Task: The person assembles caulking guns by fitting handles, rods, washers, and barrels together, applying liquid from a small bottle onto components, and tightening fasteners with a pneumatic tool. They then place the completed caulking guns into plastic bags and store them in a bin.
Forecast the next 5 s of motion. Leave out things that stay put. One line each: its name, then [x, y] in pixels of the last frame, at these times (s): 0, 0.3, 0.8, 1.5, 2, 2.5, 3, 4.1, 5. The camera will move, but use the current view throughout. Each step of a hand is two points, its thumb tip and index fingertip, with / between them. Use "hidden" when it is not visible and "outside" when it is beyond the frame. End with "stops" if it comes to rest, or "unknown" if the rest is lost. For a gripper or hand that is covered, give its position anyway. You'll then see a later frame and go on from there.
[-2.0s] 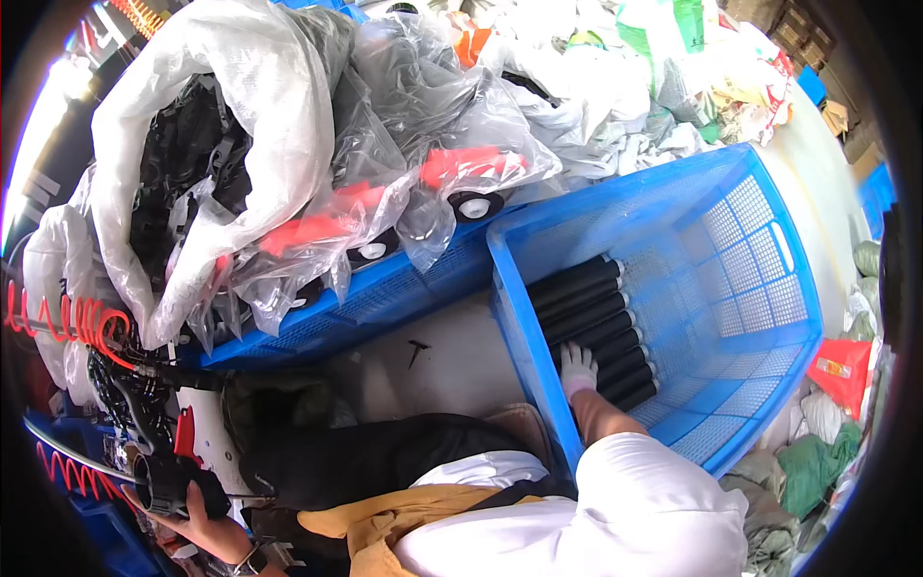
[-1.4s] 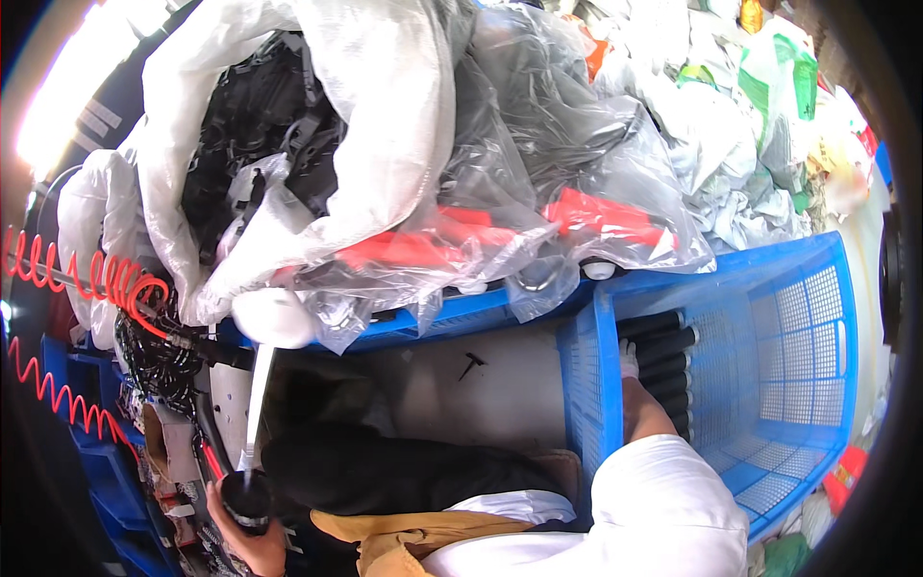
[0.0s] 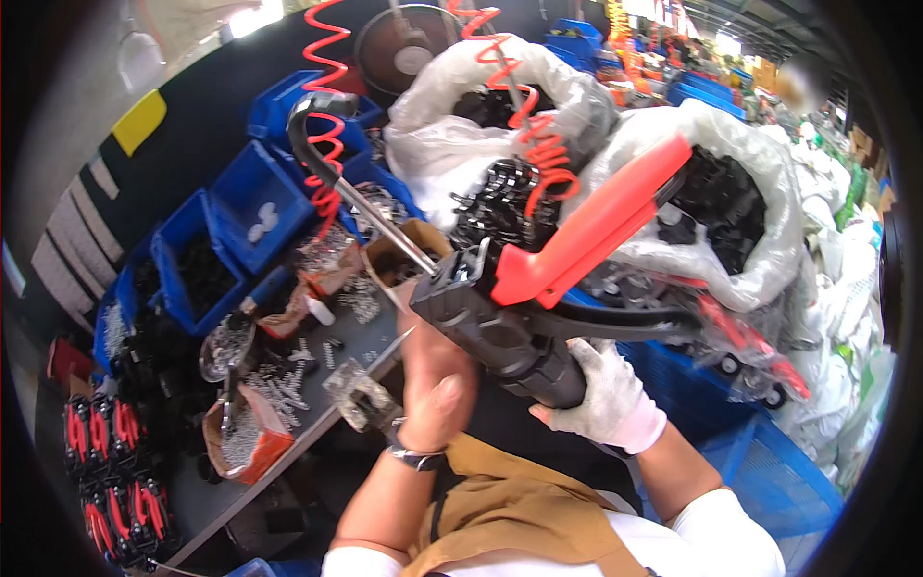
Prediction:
caulking gun handle with red lever and plunger rod: [473, 300] [335, 335] [259, 359] [180, 422] [157, 457] [174, 438] [181, 441] [188, 440] [152, 407]
black barrel tube: [555, 378] [485, 419] [407, 419] [382, 497] [342, 442] [353, 425] [364, 444] [362, 439] [324, 391]
black barrel end cap: hidden hidden hidden hidden [491, 369] [503, 355] [505, 402] [500, 399] [474, 355]
left hand: [474, 369]/[455, 308] [343, 361]/[376, 337] [246, 379]/[257, 340] [188, 453]/[188, 416] [170, 468]/[175, 430] [182, 454]/[198, 424] [183, 451]/[205, 439] [189, 447]/[209, 435] [164, 412]/[187, 385]
right hand: [534, 422]/[555, 346] [494, 418]/[458, 392] [521, 436]/[475, 432] [454, 369]/[457, 360] [501, 379]/[497, 363] [518, 376]/[486, 328] [504, 420]/[517, 428] [510, 433]/[500, 397] [465, 357]/[460, 359]

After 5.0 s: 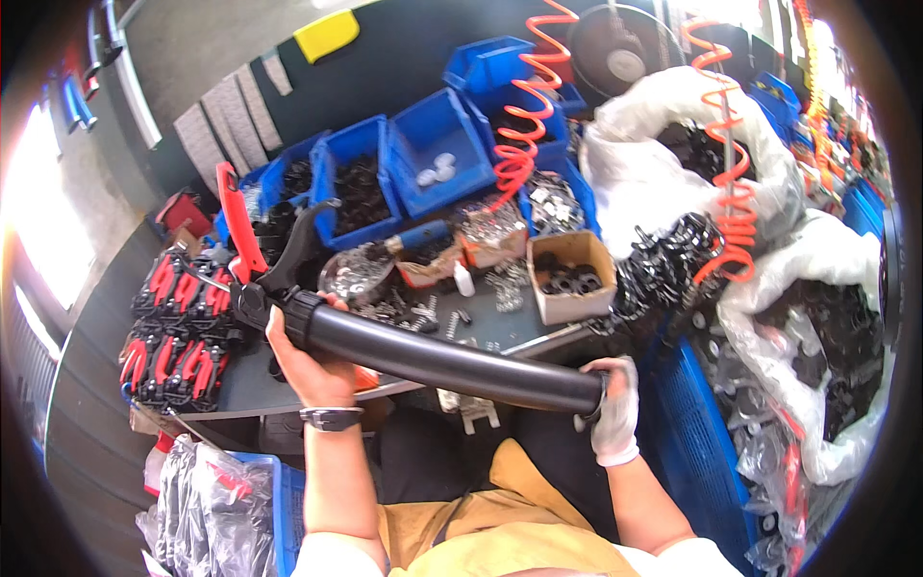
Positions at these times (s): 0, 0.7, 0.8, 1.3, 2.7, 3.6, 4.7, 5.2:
caulking gun handle with red lever and plunger rod: [263, 299] [535, 415] [528, 397] [518, 377] [840, 316] [756, 206] [621, 263] [685, 91]
black barrel tube: [447, 366] [307, 408] [297, 399] hidden [709, 404] [736, 427] [670, 476] [687, 362]
black barrel end cap: [596, 395] [226, 401] [238, 396] hidden [617, 411] hidden hidden [627, 533]
clear plastic bag: hidden hidden hidden [641, 205] [631, 197] [644, 173] [625, 266] [605, 170]
left hand: [273, 309]/[309, 293] [495, 448]/[521, 365] [495, 433]/[525, 351] [498, 424]/[507, 339] [609, 165]/[609, 162] [604, 170]/[629, 126] [681, 409]/[722, 388] [564, 280]/[550, 268]
right hand: [587, 394]/[581, 391] [531, 474]/[496, 422] [521, 460]/[499, 425] [636, 310]/[604, 321] [636, 416]/[664, 385] [707, 513]/[700, 451] [655, 500]/[675, 432] [703, 426]/[657, 384]

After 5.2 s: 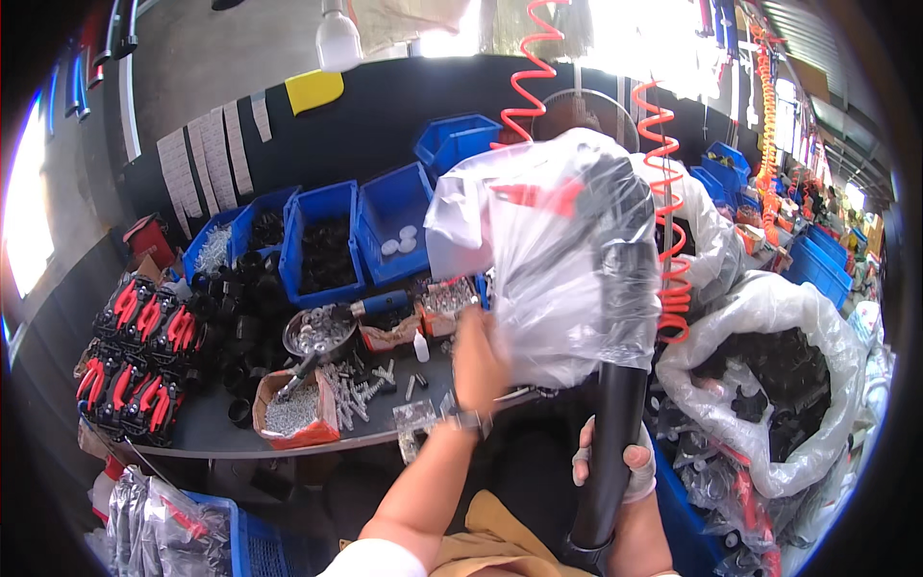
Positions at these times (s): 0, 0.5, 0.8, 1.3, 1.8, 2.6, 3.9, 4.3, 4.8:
caulking gun handle with red lever and plunger rod: [613, 209] [469, 261] [145, 362] hidden hidden hidden hidden hidden hidden
black barrel tube: [617, 411] [506, 405] [275, 467] hidden hidden hidden hidden hidden hidden
black barrel end cap: [584, 555] outside outside outside hidden hidden hidden hidden hidden
clear plastic bag: [548, 260] [516, 320] [241, 378] hidden hidden hidden hidden hidden hidden
black gun handle with red lever: hidden hidden hidden hidden hidden hidden [172, 476] [364, 445] [388, 430]
small black bushing: hidden hidden hidden hidden hidden hidden [395, 392] [385, 408] [382, 413]
left hand: [510, 351]/[498, 342] [481, 417]/[428, 362] [271, 445]/[249, 422] outside unknown
right hand: [637, 460]/[595, 433] [497, 481]/[514, 435] [424, 535]/[399, 490] outside outside outside [404, 398]/[408, 391] [388, 415]/[385, 405] [431, 353]/[441, 355]

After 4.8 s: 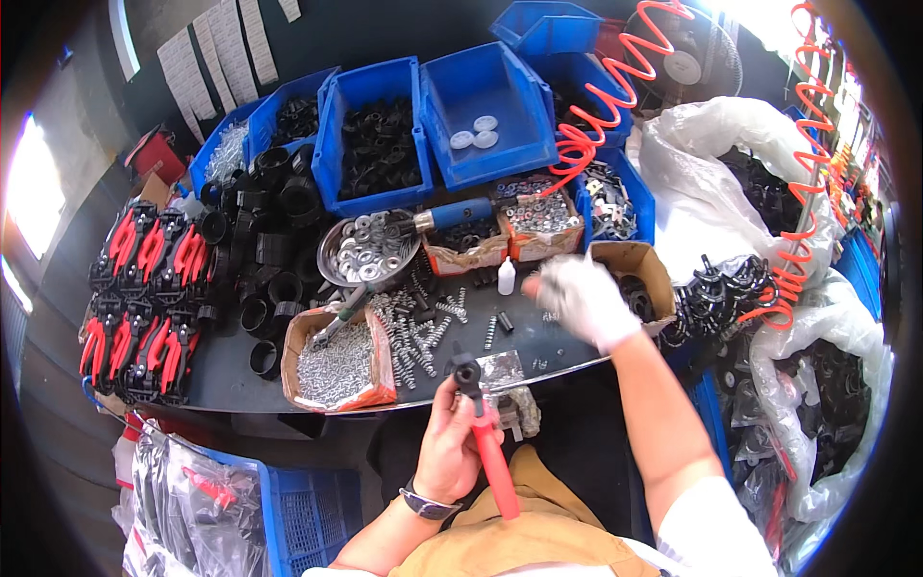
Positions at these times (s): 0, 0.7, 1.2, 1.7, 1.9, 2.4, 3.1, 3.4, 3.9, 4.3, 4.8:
black gun handle with red lever: [473, 397] [496, 395] [512, 376] [512, 360] [513, 360] [515, 358] [539, 389] [544, 402] [553, 422] [572, 462] [508, 368]
small metal spring: hidden [510, 381] [499, 369] [497, 363] [501, 357] [502, 362] [538, 373] hidden hidden hidden hidden
metal release plate: hidden hidden hidden hidden hidden [599, 200] [585, 415] [584, 432] [562, 408] [587, 454] [499, 345]
left hand: [463, 400]/[466, 375] [490, 405]/[474, 375] [488, 379]/[506, 355] [487, 368]/[511, 343] [492, 362]/[515, 342] [492, 367]/[514, 343] [533, 382]/[538, 358] [551, 415]/[537, 384] [573, 447]/[554, 386] [576, 469]/[584, 433] [498, 363]/[513, 337]
right hand: [531, 291]/[539, 291] [516, 402]/[526, 387] [605, 269]/[602, 276] [611, 211]/[619, 210] [613, 211]/[621, 210] [596, 211]/[616, 207] [600, 407]/[592, 402] [595, 426]/[588, 430] [594, 432]/[602, 404] [597, 463]/[597, 434] [732, 289]/[743, 274]

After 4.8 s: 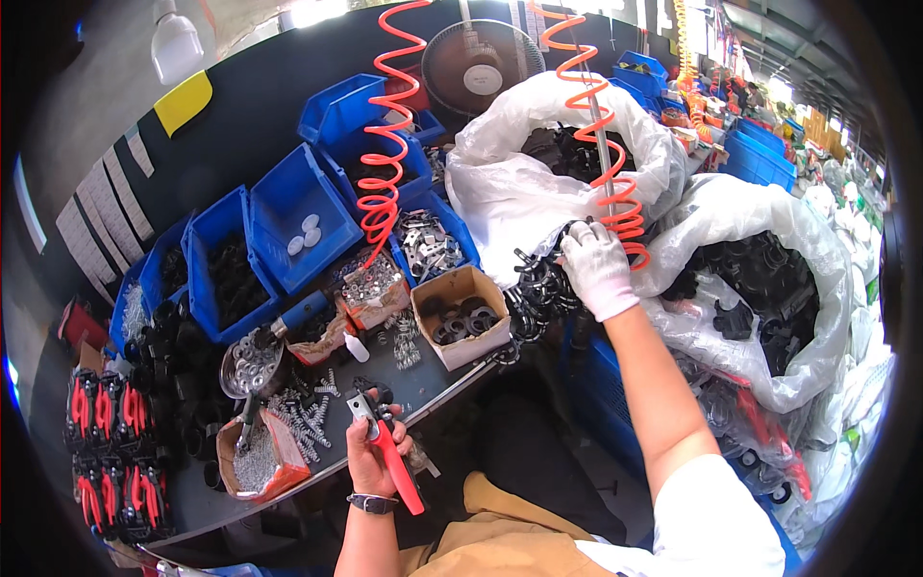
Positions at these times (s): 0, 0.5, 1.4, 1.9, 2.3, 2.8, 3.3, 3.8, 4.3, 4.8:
black gun handle with red lever: [375, 423] [389, 425] [329, 449] [213, 443] [192, 515] [214, 432] [299, 353] [314, 346] [292, 350] [294, 444]
metal release plate: [359, 407] [376, 410] [326, 439] hidden hidden hidden [337, 429] [344, 417] [318, 415] [344, 476]
steel rod with black hooked end: hidden [579, 240] [516, 408] [329, 500] [277, 552] [314, 506] [396, 498] [410, 488] [394, 486] [380, 508]
small metal drive washer: hidden hidden hidden hidden hidden [282, 345] [287, 375] [298, 369] [264, 367] hidden
left hand: [360, 422]/[372, 396] [375, 423]/[378, 392] [333, 453]/[320, 424] [248, 488]/[204, 441] [216, 538]/[197, 506] [262, 474]/[218, 442] [325, 417]/[283, 413] [341, 409]/[274, 381] [321, 407]/[251, 377] [348, 477]/[307, 469]
right hand: [564, 263]/[567, 243] [565, 273]/[571, 259] [697, 395]/[705, 387] [434, 493]/[434, 490] [339, 322]/[345, 317] [284, 343]/[281, 331] [316, 378]/[288, 357] [300, 361]/[310, 236] [270, 355]/[257, 232] [377, 497]/[374, 482]

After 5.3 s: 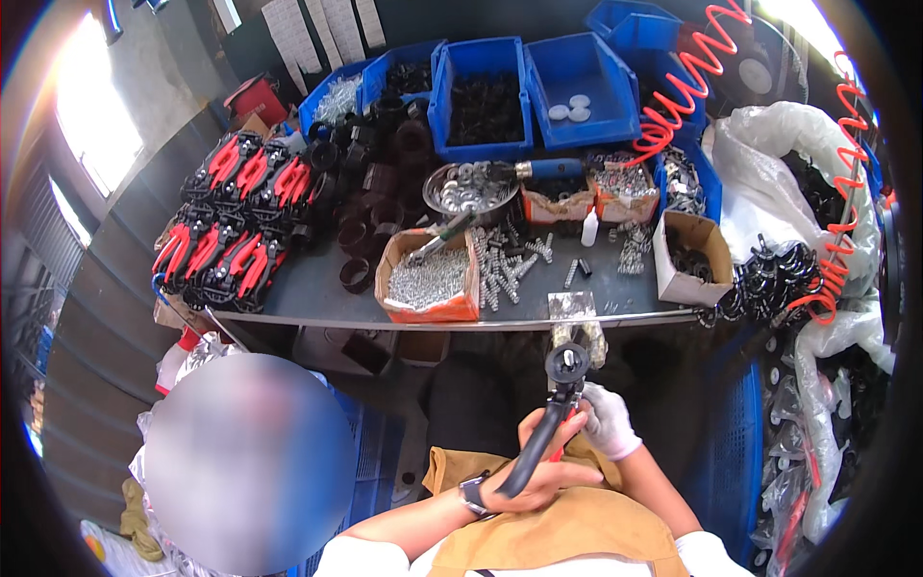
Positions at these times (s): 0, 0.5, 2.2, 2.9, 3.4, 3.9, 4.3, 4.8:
black gun handle with red lever: [564, 387] [584, 369] [588, 358] [577, 372] [585, 376] stops
steel rod with black hooked end: [570, 358] [587, 347] [584, 344] [584, 344] [584, 344] hidden hidden hidden
black threaded collar ring: [355, 274] [355, 274] [350, 288] [576, 348] [585, 357] hidden hidden hidden
flat black washer: hidden hidden [607, 312] [576, 351] [585, 357] hidden hidden hidden
small white squeeze bottle: [590, 228] [590, 228] [590, 228] [590, 228] [612, 245] [601, 283] [608, 297] [660, 320]
small black plastic plunger piece: hidden hidden hidden hidden hidden hidden [439, 107] [609, 337]
left hand: [563, 467]/[603, 475] [592, 437]/[615, 418] [370, 299]/[348, 266] [594, 381]/[560, 315] [479, 124]/[473, 109] [461, 121]/[458, 113] [437, 115]/[437, 106] [615, 368]/[601, 313]
right hand: [576, 401]/[572, 391] [549, 253]/[552, 247] [622, 320]/[625, 299] [626, 312]/[624, 295] [597, 257]/[613, 247] [591, 296]/[599, 276] [595, 308]/[606, 286] [651, 327]/[667, 303]

